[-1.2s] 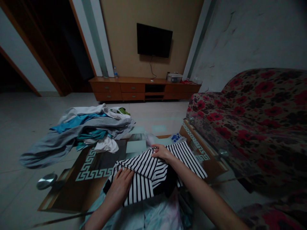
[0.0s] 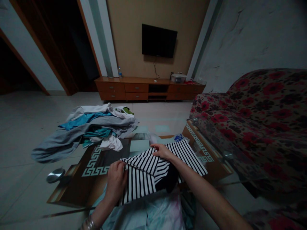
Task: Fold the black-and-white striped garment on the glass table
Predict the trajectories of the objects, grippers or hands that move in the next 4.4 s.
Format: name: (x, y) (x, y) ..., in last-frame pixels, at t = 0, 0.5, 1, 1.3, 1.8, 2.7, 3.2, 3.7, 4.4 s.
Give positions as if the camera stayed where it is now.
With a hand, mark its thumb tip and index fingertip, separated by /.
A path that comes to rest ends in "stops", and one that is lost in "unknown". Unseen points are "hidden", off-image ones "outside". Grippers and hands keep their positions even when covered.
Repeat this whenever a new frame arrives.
left hand: (126, 169)/(128, 164) (121, 164)/(124, 163) (120, 164)/(125, 164) (121, 165)/(125, 167) (153, 162)/(156, 160) (158, 170)/(157, 157) (158, 166)/(158, 156) (163, 156)/(163, 153) (154, 145)/(152, 143)
right hand: (154, 155)/(150, 146) (159, 154)/(153, 146) (172, 176)/(165, 174) (175, 179)/(169, 180) (172, 150)/(174, 151) (161, 162)/(158, 155) (193, 154)/(196, 150) (192, 158)/(193, 155) (192, 159)/(193, 156)

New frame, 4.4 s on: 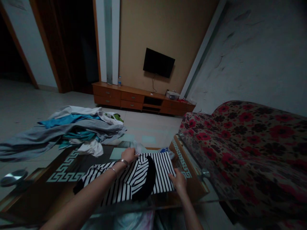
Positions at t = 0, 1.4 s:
left hand: (136, 155)/(135, 153) (140, 166)/(139, 158)
right hand: (172, 174)/(173, 171) (169, 168)/(171, 171)

